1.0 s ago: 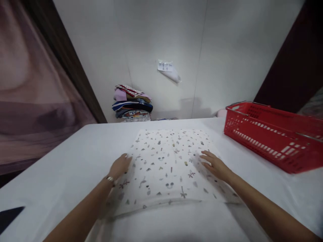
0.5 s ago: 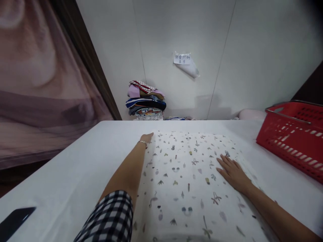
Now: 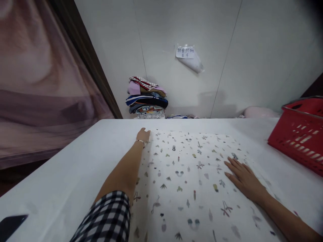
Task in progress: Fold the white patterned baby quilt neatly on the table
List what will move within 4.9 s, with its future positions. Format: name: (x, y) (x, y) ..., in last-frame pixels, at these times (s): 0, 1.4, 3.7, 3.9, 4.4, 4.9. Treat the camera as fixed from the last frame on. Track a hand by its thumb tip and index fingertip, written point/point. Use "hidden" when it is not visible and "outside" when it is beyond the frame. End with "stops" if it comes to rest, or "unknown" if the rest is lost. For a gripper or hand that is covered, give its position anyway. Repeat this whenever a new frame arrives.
white patterned baby quilt: hidden (183, 176) (188, 136) (192, 167) (198, 177) (201, 181)
right hand: (227, 175)/(224, 162) (235, 143)/(237, 143) (288, 159)/(293, 148) (264, 214)/(262, 204) outside outside

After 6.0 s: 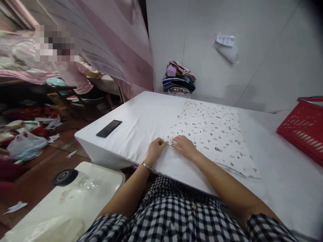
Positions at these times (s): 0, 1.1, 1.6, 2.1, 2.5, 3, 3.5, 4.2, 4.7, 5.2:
left hand: (167, 142)/(164, 145) (164, 145)/(166, 140) (167, 146)/(163, 149) (165, 143)/(162, 141) (166, 143)/(164, 139) (164, 143)/(162, 139) (162, 143)/(163, 138) (163, 142)/(165, 142) stops
right hand: (173, 145)/(171, 142) (167, 146)/(166, 144) (173, 140)/(170, 140) (169, 145)/(166, 144) (167, 145)/(167, 148) (177, 150)/(175, 149) (198, 155)/(194, 153) (187, 151)/(184, 151) (183, 149)/(183, 152) (182, 151)/(182, 152)

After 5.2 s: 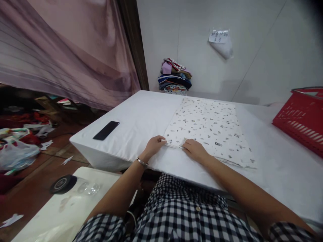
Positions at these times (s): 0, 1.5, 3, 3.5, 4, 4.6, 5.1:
left hand: (166, 142)/(165, 141) (165, 140)/(165, 139) (176, 148)/(178, 147) (178, 146)/(178, 147) stops
right hand: (183, 149)/(183, 149) (178, 146)/(177, 146) (178, 148)/(176, 147) (223, 157)/(218, 155) (221, 154)/(217, 156) (222, 155)/(217, 157) (218, 154)/(216, 156)

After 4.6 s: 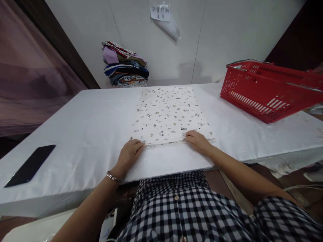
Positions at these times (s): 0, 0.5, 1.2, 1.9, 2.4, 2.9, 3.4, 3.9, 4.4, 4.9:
left hand: (144, 146)/(145, 146) (144, 146)/(145, 146) (149, 147)/(149, 144) (160, 144)/(161, 145) (174, 141)/(174, 144) stops
right hand: (188, 139)/(185, 143) (185, 140)/(184, 142) (184, 142)/(181, 141) (181, 141)/(178, 143) (203, 138)/(198, 138) (215, 137)/(210, 136) (214, 135)/(211, 136) (213, 137)/(211, 138) (214, 134)/(213, 135) (217, 139)/(218, 141)

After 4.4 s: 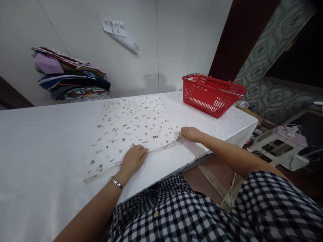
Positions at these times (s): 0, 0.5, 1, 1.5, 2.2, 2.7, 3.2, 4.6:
left hand: (147, 152)/(148, 152) (147, 152)/(149, 152) (160, 148)/(159, 149) (165, 143)/(164, 149) (168, 145)/(168, 147) (169, 146)/(170, 146) (168, 146)/(168, 147) (165, 147)/(168, 148)
right hand: (183, 136)/(183, 137) (187, 139)/(187, 141) (183, 141)/(182, 141) (178, 139)/(177, 142) (178, 141)/(178, 143) (178, 141)/(177, 143) (178, 143)/(177, 144) (180, 137)/(185, 140)

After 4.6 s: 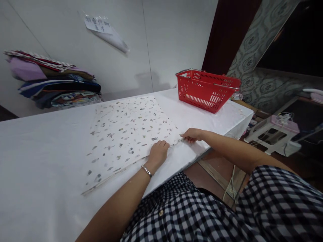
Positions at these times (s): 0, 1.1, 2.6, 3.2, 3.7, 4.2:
white patterned baby quilt: (129, 132) (128, 134) (138, 133) (140, 134) stops
left hand: (165, 148)/(168, 149) (166, 148)/(168, 149) (131, 169)/(133, 167) (88, 182)/(88, 181) (91, 183)/(89, 187) (90, 181)/(84, 195)

